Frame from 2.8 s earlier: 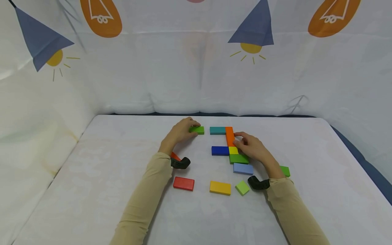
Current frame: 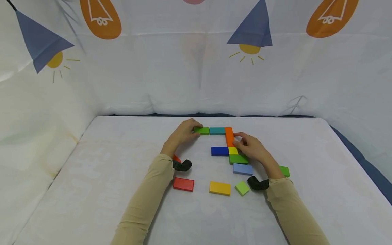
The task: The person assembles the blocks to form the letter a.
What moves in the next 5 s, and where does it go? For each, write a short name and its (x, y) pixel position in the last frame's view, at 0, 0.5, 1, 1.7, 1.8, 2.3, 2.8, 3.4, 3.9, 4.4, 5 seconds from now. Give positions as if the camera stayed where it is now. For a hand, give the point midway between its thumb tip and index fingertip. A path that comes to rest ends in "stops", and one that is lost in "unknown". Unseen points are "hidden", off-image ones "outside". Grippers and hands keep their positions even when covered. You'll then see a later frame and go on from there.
left hand: (202, 131) (202, 131) (202, 131) (203, 130) (203, 130) (200, 131) (186, 143) (173, 163) stops
right hand: (235, 140) (235, 140) (235, 140) (235, 140) (235, 140) (235, 140) (235, 140) (238, 142) (242, 158) (242, 162) (243, 163)

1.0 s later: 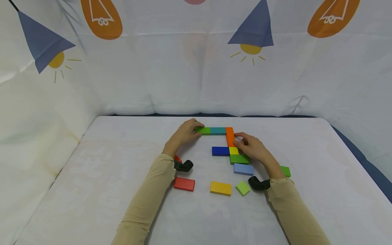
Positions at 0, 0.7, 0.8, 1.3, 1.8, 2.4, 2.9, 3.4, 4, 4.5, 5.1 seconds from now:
left hand: (203, 131) (203, 130) (204, 130) (201, 131) (187, 143) (173, 163) (173, 165) (174, 165) (175, 163) (178, 160) (182, 159)
right hand: (236, 141) (235, 140) (235, 140) (236, 140) (236, 140) (239, 142) (243, 158) (243, 162) (244, 163) stops

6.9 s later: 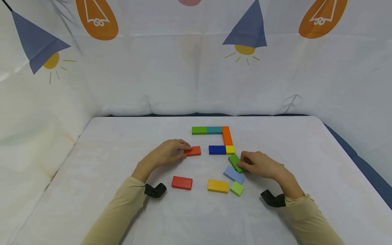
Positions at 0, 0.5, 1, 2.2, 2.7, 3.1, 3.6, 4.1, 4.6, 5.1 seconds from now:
orange rectangular block: (192, 151) (195, 150) (197, 149) (199, 149) stops
left hand: (189, 155) (192, 153) (194, 152) (196, 153) (197, 152) (197, 152) (198, 152) (198, 153) (197, 152) (190, 151)

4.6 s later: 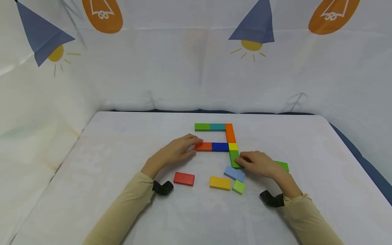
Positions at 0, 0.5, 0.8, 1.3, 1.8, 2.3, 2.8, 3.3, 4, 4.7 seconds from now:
red rectangular block: (184, 179) (184, 179) (184, 179) (184, 179) (183, 178) (182, 176) (182, 175) (182, 173) (183, 171) (183, 170)
left hand: (200, 149) (193, 148) (188, 156) (187, 175) (189, 180) (188, 176) (187, 172) (186, 167) (184, 175) (186, 175)
right hand: (240, 165) (241, 165) (241, 164) (241, 165) (241, 165) (241, 165) (241, 165) (241, 165) (222, 179) (215, 188)

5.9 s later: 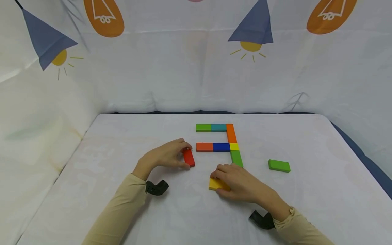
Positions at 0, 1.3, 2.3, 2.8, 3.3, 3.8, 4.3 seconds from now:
yellow rectangular block: (219, 184) (216, 184) (209, 179) (207, 178) stops
left hand: (190, 161) (194, 157) (194, 156) (193, 151) (193, 152) stops
right hand: (214, 189) (218, 190) (210, 185) (209, 184) stops

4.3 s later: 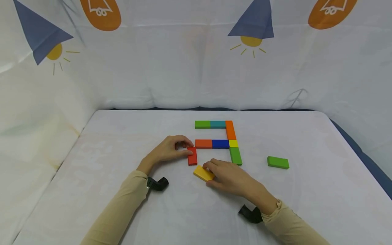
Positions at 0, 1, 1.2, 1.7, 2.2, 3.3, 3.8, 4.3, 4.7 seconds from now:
light blue rectangular block: hidden (240, 171) (240, 171) (240, 171) (240, 171) (240, 171) (232, 171) stops
left hand: (192, 152) (192, 151) (192, 151) (192, 151) (192, 150) (208, 175) (207, 179) stops
right hand: (205, 180) (202, 178) (202, 178) (202, 177) (203, 177) (237, 171) (241, 174) stops

